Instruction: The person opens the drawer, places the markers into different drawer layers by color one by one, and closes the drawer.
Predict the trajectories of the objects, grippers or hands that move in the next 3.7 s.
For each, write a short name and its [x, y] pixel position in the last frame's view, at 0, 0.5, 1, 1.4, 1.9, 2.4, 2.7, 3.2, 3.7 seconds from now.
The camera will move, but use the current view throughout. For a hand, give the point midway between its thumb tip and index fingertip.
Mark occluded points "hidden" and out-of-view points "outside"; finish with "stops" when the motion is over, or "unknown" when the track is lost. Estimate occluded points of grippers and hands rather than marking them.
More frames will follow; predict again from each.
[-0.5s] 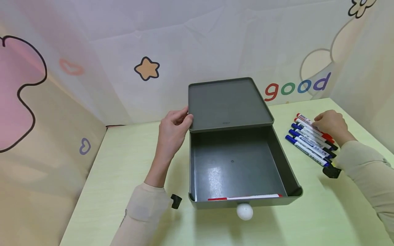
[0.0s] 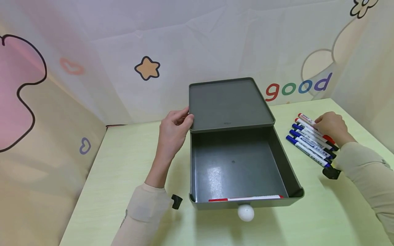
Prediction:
red-capped white marker: hidden [318, 123] [320, 115] [321, 110] [319, 105] [320, 101] [319, 100] [313, 100] [305, 105]

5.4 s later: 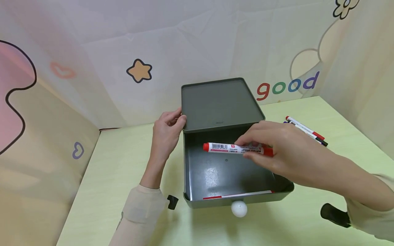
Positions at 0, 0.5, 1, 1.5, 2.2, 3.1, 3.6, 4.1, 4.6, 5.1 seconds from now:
red-capped white marker: [238, 149] [232, 158] [229, 166] [229, 168] [235, 190] stops
right hand: [241, 153] [236, 161] [233, 167] [232, 169] [236, 166] [266, 141] [286, 129] [301, 118] [312, 108] [319, 102]

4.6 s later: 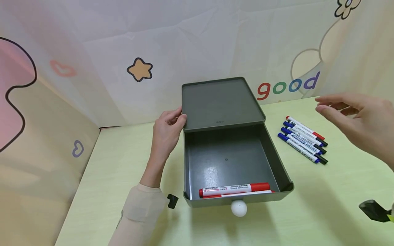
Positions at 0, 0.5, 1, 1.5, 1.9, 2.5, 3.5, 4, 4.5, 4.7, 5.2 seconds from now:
red-capped white marker: [305, 128] [305, 128] [305, 128] [305, 128] [305, 128] [305, 128] [305, 127] [307, 125] [308, 123] [309, 123] [312, 117]
right hand: [313, 108] [320, 102] [319, 104] [313, 110] [310, 113] [304, 121] [301, 126] unknown

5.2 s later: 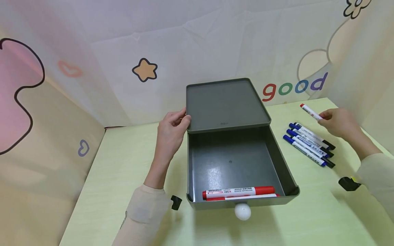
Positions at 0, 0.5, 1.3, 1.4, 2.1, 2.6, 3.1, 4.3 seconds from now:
red-capped white marker: [319, 119] [317, 115] [314, 106] [314, 105] [303, 105] [290, 111] [273, 116] [238, 145]
right hand: [313, 120] [308, 117] [306, 111] [306, 110] [300, 111] [287, 116] [273, 122] [242, 149]

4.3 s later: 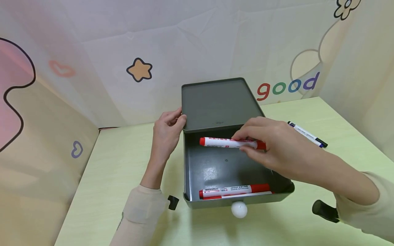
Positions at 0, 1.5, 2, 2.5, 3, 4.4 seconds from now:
red-capped white marker: [233, 143] [233, 175] stops
right hand: [237, 147] [233, 165] [237, 168] [245, 177] [251, 192] [238, 216]

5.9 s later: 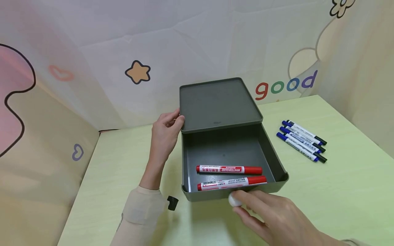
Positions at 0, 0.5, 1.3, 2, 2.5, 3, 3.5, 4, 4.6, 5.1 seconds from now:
dark green drawer with white knob: [232, 165] [229, 156] [227, 148] [224, 142] [223, 139] [222, 135] stops
right hand: [230, 202] [227, 186] [227, 166] [223, 150] [222, 146] [221, 142] [221, 142] [222, 142] [228, 151] [223, 156]

